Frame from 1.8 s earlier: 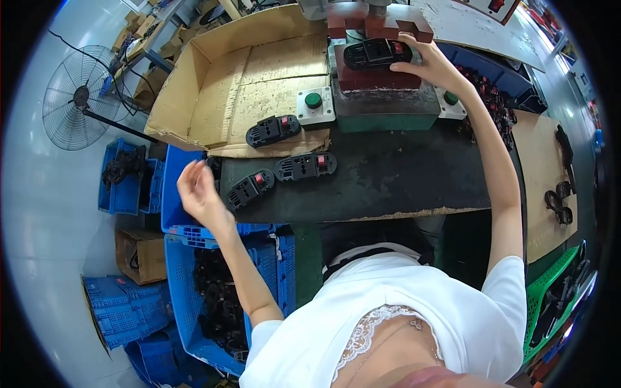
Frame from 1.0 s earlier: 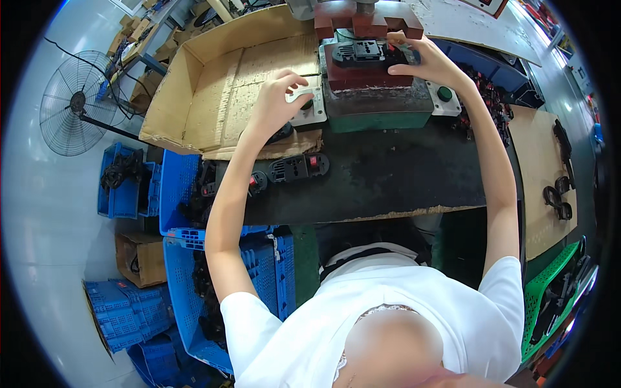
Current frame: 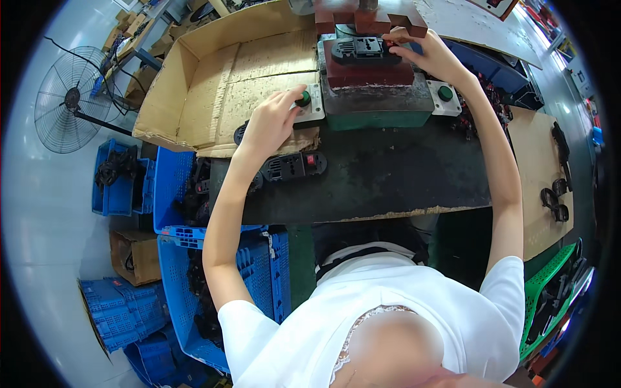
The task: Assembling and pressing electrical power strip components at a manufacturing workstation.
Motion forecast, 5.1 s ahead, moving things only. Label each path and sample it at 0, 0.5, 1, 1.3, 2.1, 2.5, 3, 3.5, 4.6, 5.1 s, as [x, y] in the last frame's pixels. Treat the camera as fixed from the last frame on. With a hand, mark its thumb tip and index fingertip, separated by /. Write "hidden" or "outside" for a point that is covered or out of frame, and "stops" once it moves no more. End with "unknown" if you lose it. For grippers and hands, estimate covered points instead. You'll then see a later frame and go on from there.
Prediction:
black power strip housing with red switch: [366, 50] [367, 50] [367, 50] [367, 50] [367, 50] [367, 50] [367, 51] [276, 101] [168, 195] [167, 188]
black power strip housing with red switch: [295, 166] [295, 166] [295, 166] [295, 166] [295, 166] [295, 166] [295, 166] [295, 166] [302, 164] [358, 85]
left hand: [295, 109]/[303, 87] [299, 107]/[304, 90] [309, 111]/[305, 103] [310, 109]/[302, 105] [302, 109]/[296, 105] [306, 106]/[299, 105] [364, 68]/[350, 41] [285, 117]/[263, 84] [190, 195]/[158, 185] [173, 188]/[132, 184]
right hand: [393, 49]/[385, 37] [390, 48]/[385, 36] [451, 102]/[446, 89] [453, 100]/[446, 87] [439, 102]/[434, 91] [443, 99]/[439, 90] [447, 105]/[445, 100] [395, 109]/[392, 104] [320, 172]/[310, 144] [380, 99]/[373, 64]

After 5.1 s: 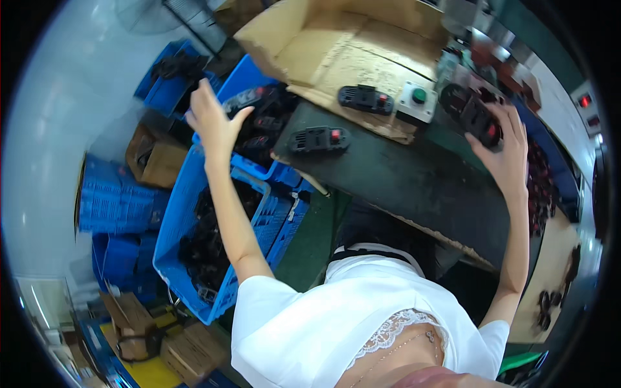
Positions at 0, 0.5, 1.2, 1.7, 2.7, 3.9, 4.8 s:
black power strip housing with red switch: [472, 114] [491, 94] [482, 89] [483, 91] [481, 94] [358, 72] hidden
left hand: [246, 106]/[208, 80] [265, 93]/[242, 64] [426, 114]/[435, 96] [428, 108]/[434, 91] [411, 100]/[412, 98] [351, 92]/[336, 56] [248, 116]/[214, 107]
right hand: [479, 136]/[489, 106] [493, 112]/[510, 87] [489, 101]/[500, 80] [489, 110]/[499, 85] [517, 168]/[523, 166] [477, 149]/[485, 150] [377, 114]/[374, 78]

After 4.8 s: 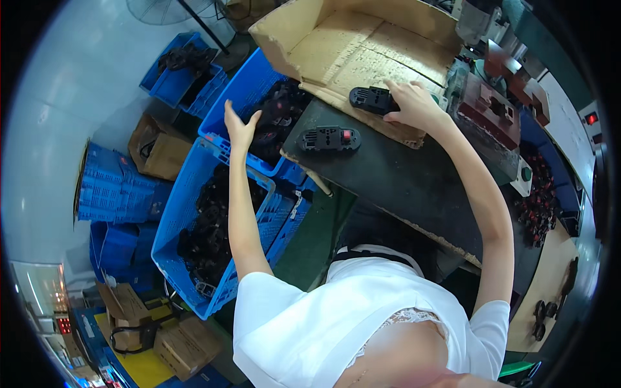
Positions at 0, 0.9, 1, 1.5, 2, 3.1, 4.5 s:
black power strip housing with red switch: [376, 101] [511, 119] [510, 114] [495, 104] [491, 103] [491, 103] hidden
black power strip housing with red switch: [330, 139] [330, 139] [330, 139] [330, 139] [330, 139] [330, 139] [415, 97]
left hand: [259, 110]/[226, 99] [345, 100]/[343, 72] [369, 115]/[378, 88] [426, 110]/[434, 98] [427, 107]/[431, 97] [447, 107]/[445, 81] [264, 93]/[237, 65]
right hand: [389, 117]/[388, 81] [511, 141]/[529, 115] [511, 135]/[528, 109] [499, 118]/[507, 96] [522, 175]/[529, 167] [520, 178]/[537, 156] [423, 117]/[428, 80]

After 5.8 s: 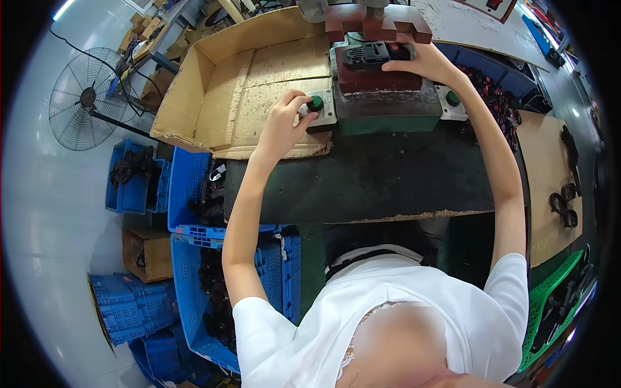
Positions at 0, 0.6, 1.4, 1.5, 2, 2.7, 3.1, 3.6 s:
black power strip housing with red switch: [377, 56] [375, 58] [375, 58] [375, 58] [375, 58] [375, 58] [372, 57] [309, 72]
left hand: [314, 116]/[309, 103] [318, 107]/[315, 101] [305, 105]/[301, 104] [303, 104]/[299, 103] [310, 105]/[306, 105] [313, 101]/[306, 93] [359, 70]/[349, 45] [307, 92]/[285, 61]
right hand: [386, 69]/[384, 39] [456, 100]/[451, 75] [441, 102]/[447, 99] [442, 102]/[447, 97] [441, 100]/[453, 91] [444, 100]/[459, 76] [444, 100]/[459, 73] [449, 99]/[460, 74]

